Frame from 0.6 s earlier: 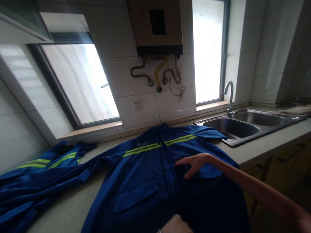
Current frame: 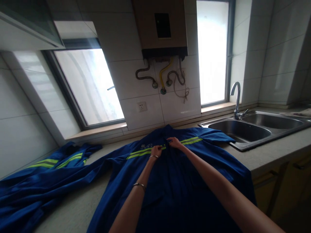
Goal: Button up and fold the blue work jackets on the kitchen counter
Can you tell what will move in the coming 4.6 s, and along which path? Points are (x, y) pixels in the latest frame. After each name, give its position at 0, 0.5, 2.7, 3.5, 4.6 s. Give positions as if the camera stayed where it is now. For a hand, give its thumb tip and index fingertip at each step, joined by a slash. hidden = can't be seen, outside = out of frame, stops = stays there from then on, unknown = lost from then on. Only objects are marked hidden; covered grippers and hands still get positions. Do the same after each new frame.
left hand: (161, 150)/(162, 147) (162, 146)/(164, 145) (137, 186)/(131, 193) (167, 147)/(168, 147) unknown
right hand: (171, 145)/(167, 140) (171, 144)/(166, 141) (181, 142)/(179, 140) (174, 144)/(167, 143) (171, 141)/(169, 141)

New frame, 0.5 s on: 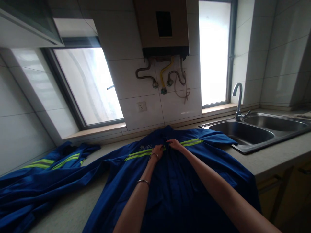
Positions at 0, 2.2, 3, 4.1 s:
left hand: (162, 148)/(164, 146) (134, 191)/(128, 198) (167, 149)/(168, 148) unknown
right hand: (172, 145)/(166, 142) (182, 144)/(180, 142) (174, 146)/(167, 144) (172, 143)/(169, 143)

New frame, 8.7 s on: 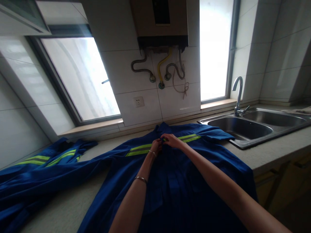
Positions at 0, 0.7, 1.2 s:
left hand: (164, 139)/(162, 141) (163, 146)/(165, 146) (164, 144)/(165, 146)

